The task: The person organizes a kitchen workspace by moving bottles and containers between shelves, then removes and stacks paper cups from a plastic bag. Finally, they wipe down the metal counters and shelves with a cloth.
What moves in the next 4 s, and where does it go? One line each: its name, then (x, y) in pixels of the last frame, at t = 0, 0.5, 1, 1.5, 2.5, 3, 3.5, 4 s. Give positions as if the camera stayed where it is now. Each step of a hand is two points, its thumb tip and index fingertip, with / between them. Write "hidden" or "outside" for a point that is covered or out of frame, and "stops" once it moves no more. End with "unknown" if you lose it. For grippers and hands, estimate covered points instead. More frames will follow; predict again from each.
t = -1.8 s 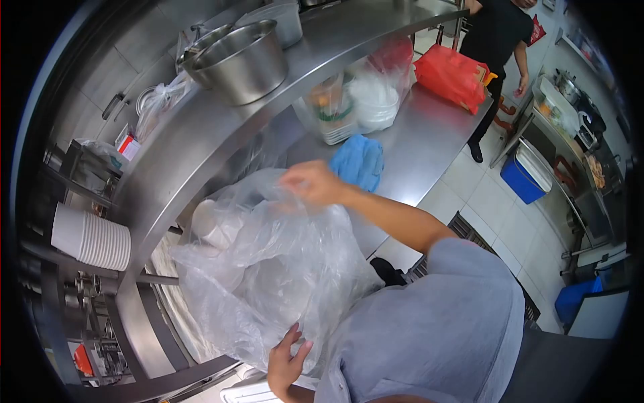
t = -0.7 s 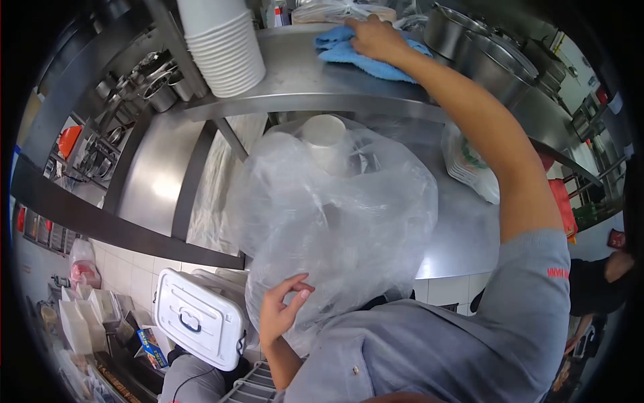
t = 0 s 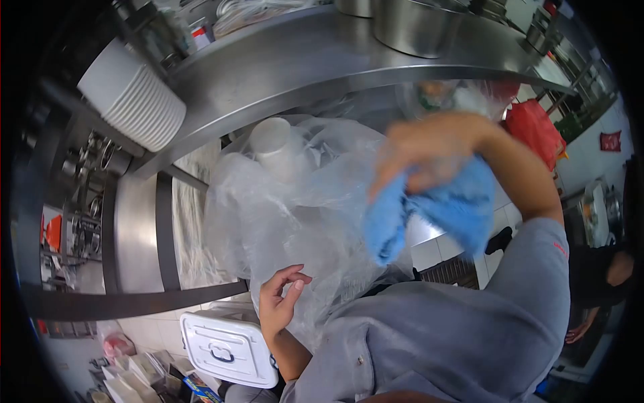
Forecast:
blue cleaning cloth: (433, 207) (537, 65) (487, 52) (453, 175) hidden hidden (451, 173) (451, 173)
stack of wide white paper bowls: (326, 241) (326, 241) (326, 241) (326, 241) (303, 177) (295, 156) (302, 214) (336, 380)
left hand: (301, 281)/(300, 267) (351, 245)/(343, 231) (377, 251)/(365, 242) (269, 243)/(241, 213) (299, 203)/(291, 200) (292, 194)/(288, 191) (313, 240)/(313, 230) (320, 380)/(314, 366)
right hand: (408, 180)/(369, 184) (539, 44)/(543, 32) (487, 35)/(481, 31) (462, 174)/(452, 160) (304, 150)/(302, 134) (321, 161)/(318, 143) (349, 217)/(333, 197) (396, 351)/(338, 323)

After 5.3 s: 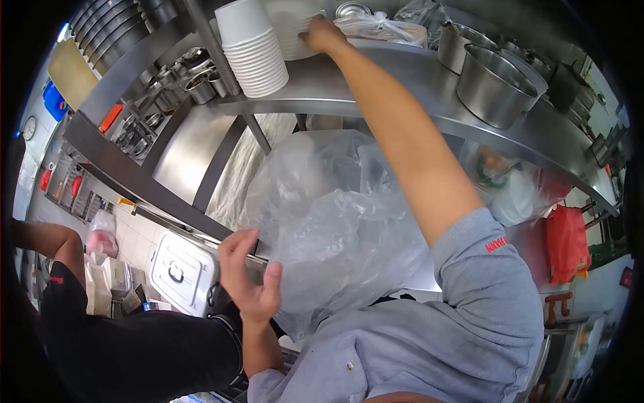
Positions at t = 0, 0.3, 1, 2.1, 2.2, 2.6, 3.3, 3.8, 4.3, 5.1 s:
large clear plastic bag: (337, 227) (337, 227) (321, 215) (342, 229) (342, 229) (342, 229) (342, 229) (342, 229) (348, 239) (350, 249)
stack of wide white paper bowls: (292, 27) hidden hidden hidden hidden (298, 56) stops
stack of white paper cups: (302, 166) (302, 166) (302, 166) (317, 185) (315, 187) (315, 199) (278, 65) (344, 27) (339, 56) (339, 56)
left hand: (278, 260)/(254, 234) (344, 270)/(351, 258) (284, 182)/(287, 171) (293, 187)/(293, 178) (295, 195)/(298, 188) (289, 207)/(304, 198) (228, 96)/(251, 78) (282, 170)/(262, 142) (323, 287)/(313, 258) (317, 229)/(315, 215)
right hand: (297, 35)/(319, 21) (301, 39)/(316, 53) (312, 148)/(315, 138) (317, 215)/(331, 195) (314, 225)/(321, 214) (319, 239)/(328, 202) (301, 154)/(325, 52) (345, 79)/(359, 43) (353, 274)/(354, 257) (468, 312)/(473, 299)

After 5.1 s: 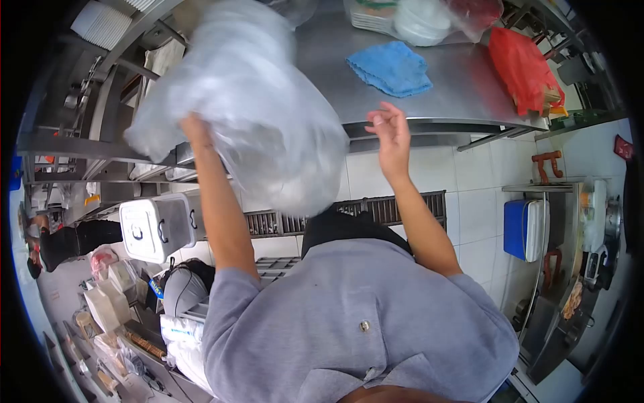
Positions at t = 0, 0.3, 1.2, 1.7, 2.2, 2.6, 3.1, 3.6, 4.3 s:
large clear plastic bag: (247, 116) (147, 117) (248, 134) (239, 148) (245, 139) (251, 117) (299, 113) (291, 127) (299, 186)
small black handheld tool: hidden hidden hidden hidden (250, 111) (262, 107) outside hidden hidden
left hand: (203, 108)/(201, 100) (152, 112)/(164, 98) (186, 123)/(180, 115) (182, 177)/(152, 152) (188, 172)/(170, 141) (190, 126)/(191, 93) (242, 112)/(241, 111) (250, 150)/(252, 137) (330, 232)/(331, 208)
right hand: (372, 121)/(374, 106) (396, 158)/(396, 150) (223, 108)/(210, 99) (234, 131)/(228, 133) (245, 104)/(239, 97) (246, 101)/(249, 101) unknown

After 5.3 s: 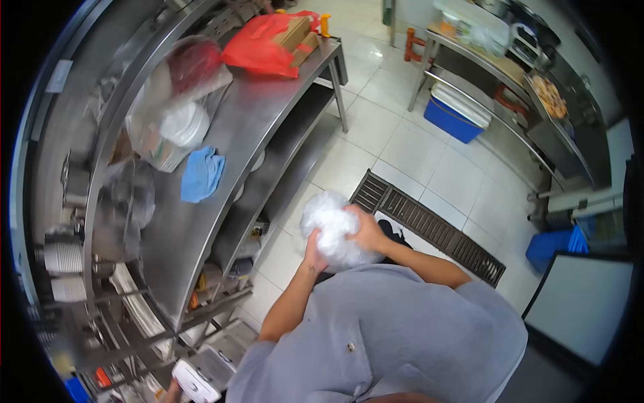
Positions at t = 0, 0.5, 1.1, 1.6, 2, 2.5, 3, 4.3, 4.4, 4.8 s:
blue cleaning cloth: (202, 174) (202, 174) (202, 174) (202, 174) (202, 174) (202, 174) (202, 171) (317, 108) (299, 132) (296, 101)
large clear plastic bag: (335, 228) (320, 156) (235, 85) (222, 91) (230, 96) (141, 241) (149, 233) stops
left hand: (318, 223)/(334, 217) (312, 156)/(316, 153) (235, 81)/(225, 94) (233, 92)/(207, 103) (249, 96)/(234, 86) (146, 244)/(133, 249) (211, 178)/(193, 171) (255, 170)/(238, 150) (251, 171)/(233, 152) unknown
right hand: (343, 237)/(343, 208) (341, 161)/(338, 128) (340, 128)/(338, 123) (349, 99)/(342, 96) (312, 89)/(304, 87) (288, 142)/(283, 142) (267, 164)/(266, 159) (304, 105)/(306, 96) (283, 128)/(283, 123) (299, 103)/(300, 101)

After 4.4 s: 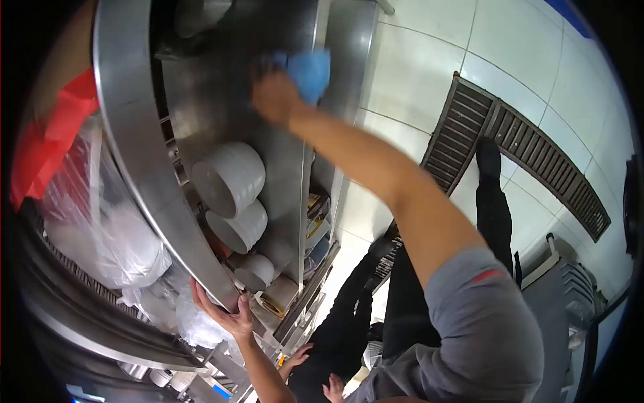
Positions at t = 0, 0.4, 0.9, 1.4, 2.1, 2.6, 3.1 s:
blue cleaning cloth: (299, 76) (253, 19) (304, 56) (295, 197) (169, 349) (161, 278) (142, 269)
clear plastic container: (201, 14) (201, 14) (201, 14) (201, 14) (201, 14) (201, 14) outside
right hand: (258, 94)/(255, 80) (261, 19)/(262, 12) (275, 72)/(266, 63) (300, 214)/(292, 197) (203, 392)/(146, 369) (233, 77)/(241, 61) (192, 22)/outside

